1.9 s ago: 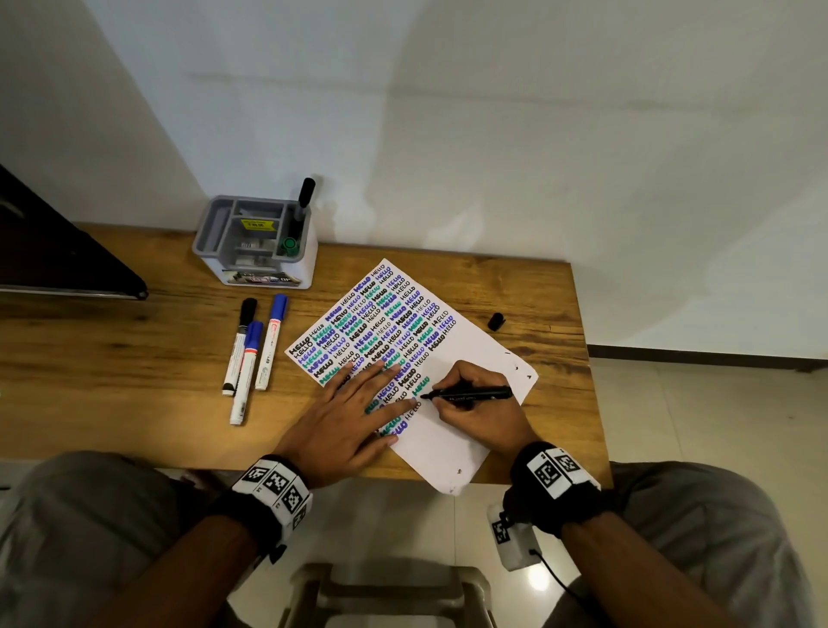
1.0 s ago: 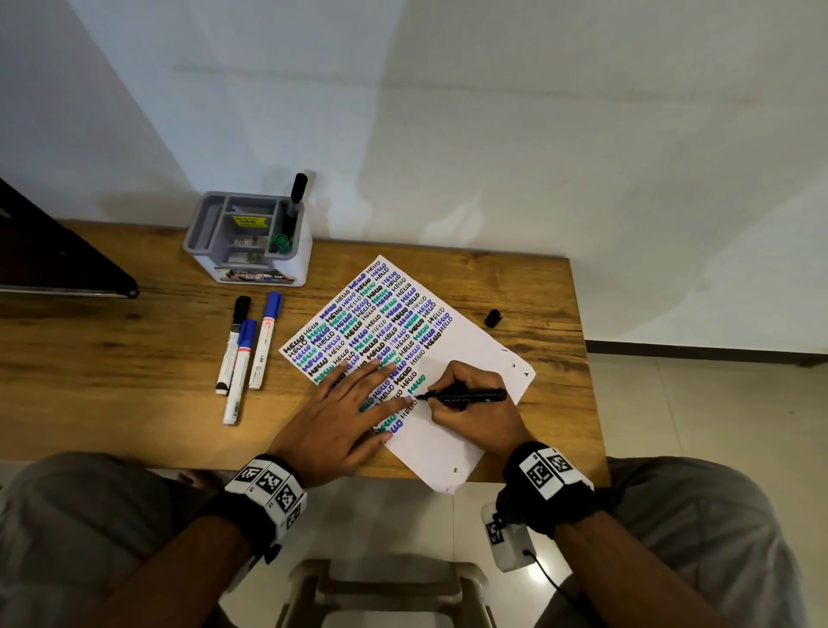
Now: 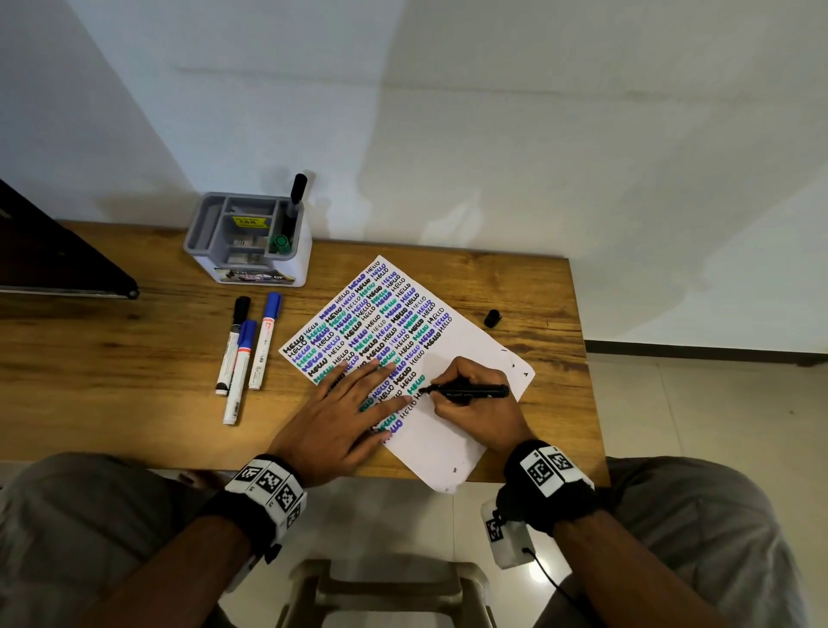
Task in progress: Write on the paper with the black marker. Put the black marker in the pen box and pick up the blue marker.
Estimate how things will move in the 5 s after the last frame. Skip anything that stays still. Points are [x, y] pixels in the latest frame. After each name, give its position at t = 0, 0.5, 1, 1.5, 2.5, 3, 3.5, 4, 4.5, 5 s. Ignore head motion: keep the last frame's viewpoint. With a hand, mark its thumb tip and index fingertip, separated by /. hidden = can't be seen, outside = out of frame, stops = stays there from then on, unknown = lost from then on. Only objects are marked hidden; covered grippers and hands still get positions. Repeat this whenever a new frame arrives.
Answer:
all-black marker: [466, 390] [468, 392] [473, 388] [473, 387] [509, 324] [434, 386] [440, 377] [413, 389] [396, 391] [371, 401]
black marker cap: [492, 319] [492, 319] [492, 319] [492, 319] [475, 324] [372, 393] [343, 389] [349, 395] [337, 391] [328, 395]
left hand: [388, 429]/[406, 395] [385, 428]/[406, 394] [386, 426]/[406, 393] [383, 424]/[406, 393] [385, 420]/[395, 377] [356, 404]/[359, 373] [338, 408]/[330, 388] [347, 411]/[342, 389] [341, 404]/[339, 387] [334, 409]/[334, 395]
right hand: [435, 395]/[441, 387] [436, 395]/[444, 389] [440, 392]/[450, 386] [440, 391]/[448, 386] [477, 326]/[487, 298] [379, 399]/[392, 358] [419, 362]/[390, 358] [383, 389]/[390, 387] [399, 395]/[395, 381] [379, 394]/[371, 405]

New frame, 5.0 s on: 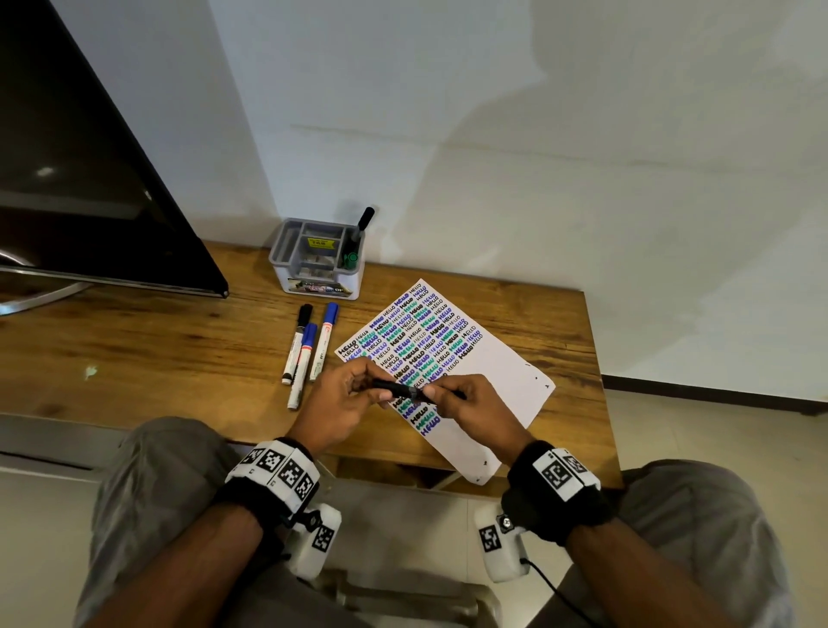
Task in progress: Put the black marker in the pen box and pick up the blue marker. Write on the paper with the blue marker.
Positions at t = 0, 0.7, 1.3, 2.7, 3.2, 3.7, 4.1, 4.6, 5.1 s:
all-black marker: [418, 392] [409, 274] [355, 242] [352, 251] stops
white marker with blue tip: [323, 342] [324, 332] [327, 333] [420, 387] [441, 369] [535, 312] [533, 319] [494, 361] [488, 375]
blue marker cap: [330, 313] [330, 311] [330, 313] [411, 385] [408, 374] [522, 318] [520, 326] stops
left hand: [387, 397]/[388, 384] [329, 343]/[332, 328] [328, 346]/[312, 338] [404, 377]/[406, 376] [403, 379]/[407, 362] [409, 394]/[418, 373] [405, 394]/[415, 377] [412, 405]/[430, 378] [414, 407]/[427, 388]
right hand: [427, 385]/[418, 396] [398, 281]/[396, 274] [348, 240]/[352, 235] [410, 389]/[418, 384] [416, 372]/[419, 369] [515, 325]/[524, 323] [512, 326]/[526, 331] [500, 343]/[491, 328] [462, 369]/[465, 361]

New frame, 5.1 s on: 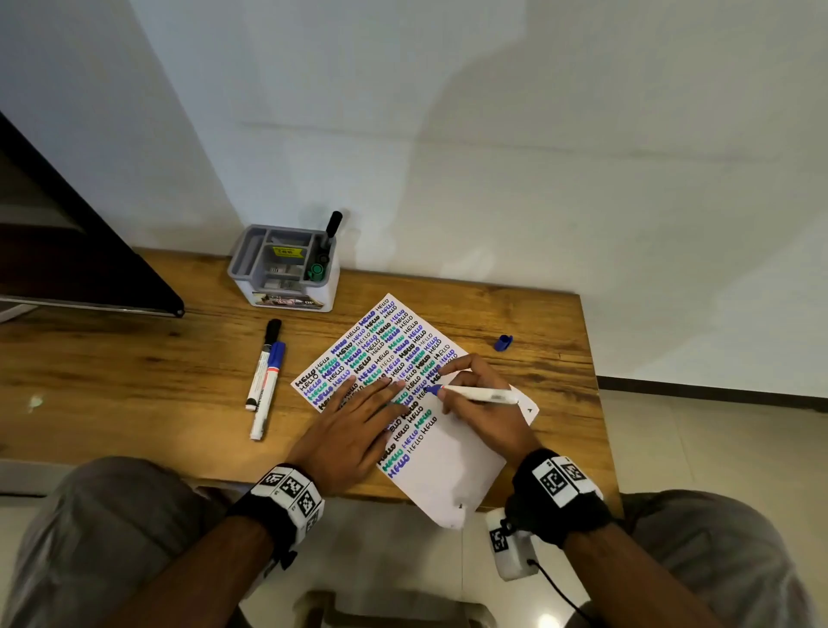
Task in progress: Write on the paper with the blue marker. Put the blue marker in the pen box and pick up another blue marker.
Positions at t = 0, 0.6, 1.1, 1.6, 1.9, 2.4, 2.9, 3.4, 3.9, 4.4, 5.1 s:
white marker with blue tip: [474, 394] [466, 400] [465, 401] [467, 400] [472, 398] [469, 397] [472, 397] [474, 396] [477, 395] [542, 347] [506, 370]
blue marker cap: [502, 343] [502, 343] [502, 343] [502, 343] [502, 343] [502, 343] [502, 343] [502, 343] [502, 343] [502, 343] [464, 374]
left hand: [391, 433]/[406, 410] [391, 434]/[409, 405] [391, 432]/[410, 403] [392, 432]/[410, 404] [392, 432]/[410, 404] [392, 431]/[411, 405] [392, 432]/[410, 406] [392, 432]/[410, 406] [392, 432]/[410, 405] [392, 432]/[412, 403] [392, 418]/[398, 383]
right hand: [441, 391]/[445, 382] [437, 405]/[443, 400] [436, 407]/[443, 401] [438, 405]/[446, 399] [442, 403]/[449, 399] [444, 401]/[450, 398] [445, 400]/[451, 396] [445, 399]/[454, 396] [448, 397]/[459, 394] [513, 332]/[511, 328] [464, 377]/[477, 349]

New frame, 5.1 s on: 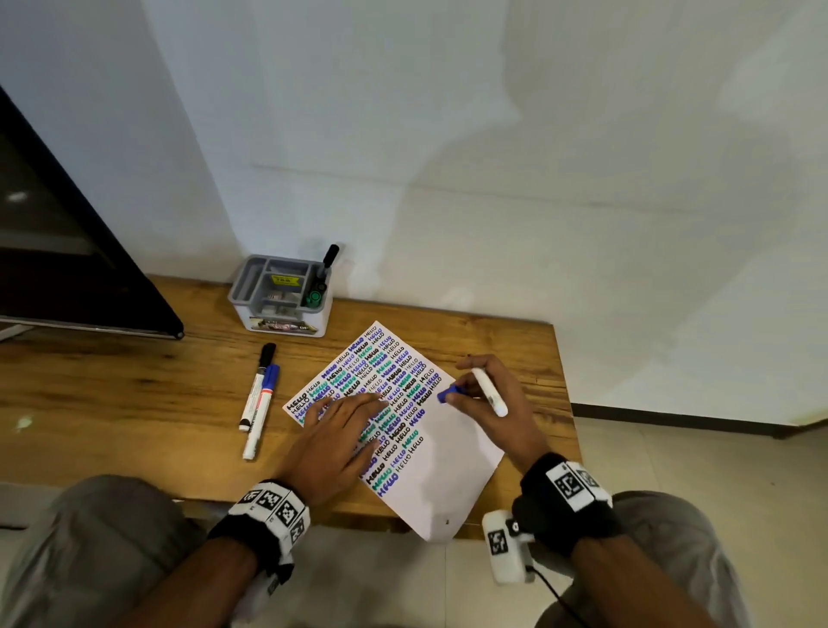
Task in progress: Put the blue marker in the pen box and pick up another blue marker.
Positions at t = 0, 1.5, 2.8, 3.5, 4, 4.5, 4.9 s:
white marker with blue tip: [488, 390] [405, 411] [361, 405] [255, 257] [239, 284] stops
blue marker cap: [449, 394] [356, 420] [339, 398] [269, 245] [238, 280] stops
white marker with blue tip: [261, 412] [261, 412] [261, 412] [261, 412] [261, 412] [287, 386] [354, 396]
blue marker cap: [270, 377] [270, 377] [270, 377] [270, 377] [270, 377] [301, 368] [370, 381]
left hand: [382, 436]/[387, 403] [359, 433]/[359, 421] [331, 404]/[334, 378] [278, 386]/[257, 362] [275, 386]/[252, 370] [294, 386]/[283, 385] [359, 408]/[344, 407]
right hand: [450, 397]/[461, 371] [381, 412]/[384, 409] [358, 410]/[366, 417] [260, 261]/[255, 254] [246, 292]/[237, 278] [334, 347]/[327, 343] [355, 394]/[355, 386]

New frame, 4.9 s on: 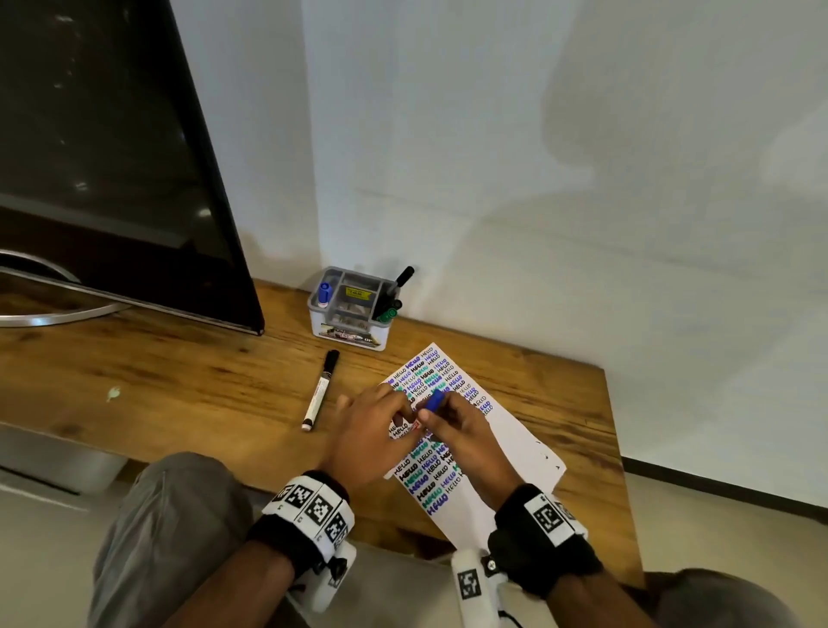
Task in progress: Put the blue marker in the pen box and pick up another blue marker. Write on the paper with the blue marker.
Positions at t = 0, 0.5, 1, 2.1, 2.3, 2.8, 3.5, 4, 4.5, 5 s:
white marker with blue tip: [422, 413] [429, 440] [433, 441] [435, 439] [435, 442] [451, 428] [536, 380] [550, 373] [507, 426] [520, 444]
blue marker cap: [435, 400] [422, 439] [425, 438] [425, 436] [427, 441] [420, 431] [515, 391] [523, 393] stops
left hand: [425, 425]/[409, 422] [418, 426]/[421, 425] [418, 431]/[418, 432] [420, 423]/[414, 426] [424, 429]/[415, 433] [415, 423]/[411, 423] [420, 450]/[431, 424] [423, 458]/[433, 430] [428, 481]/[442, 449] [429, 481]/[440, 452]
right hand: [422, 411]/[419, 403] [420, 442]/[411, 434] [417, 441]/[430, 444] [422, 442]/[430, 435] [426, 453]/[431, 437] [436, 430]/[434, 430] [515, 395]/[522, 391] [537, 373]/[544, 393] [512, 426]/[498, 407] [493, 439]/[486, 428]

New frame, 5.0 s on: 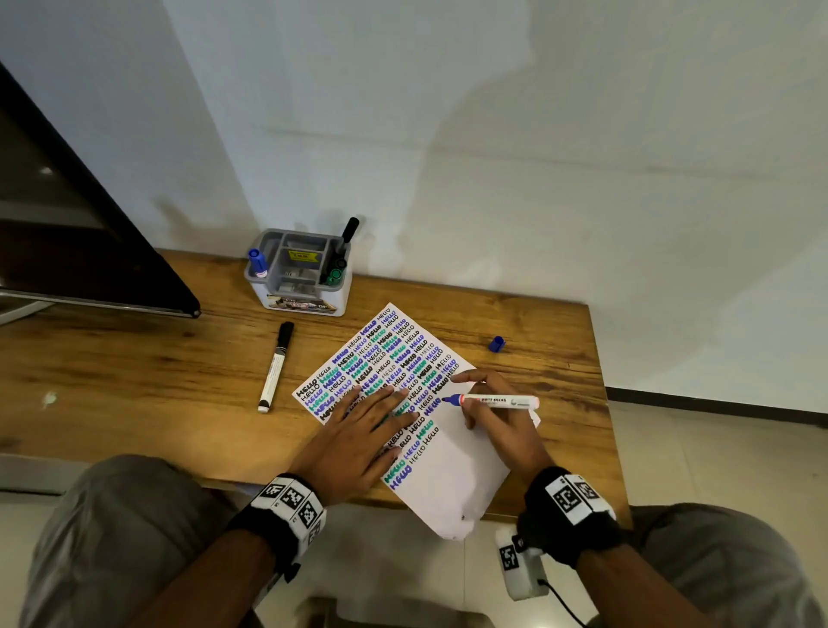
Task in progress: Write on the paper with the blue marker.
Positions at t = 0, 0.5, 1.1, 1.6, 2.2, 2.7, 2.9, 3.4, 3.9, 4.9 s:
white marker with blue tip: [492, 401] [478, 416] [477, 415] [474, 416] [478, 416] [481, 413] [477, 412] [481, 411] [483, 410] [530, 370]
right hand: [464, 398]/[456, 388] [447, 419]/[454, 414] [445, 421]/[453, 415] [444, 421]/[453, 418] [448, 422]/[457, 419] [450, 420]/[459, 416] [449, 416]/[455, 413] [452, 415]/[458, 413] [455, 415]/[462, 413] [498, 361]/[496, 358]

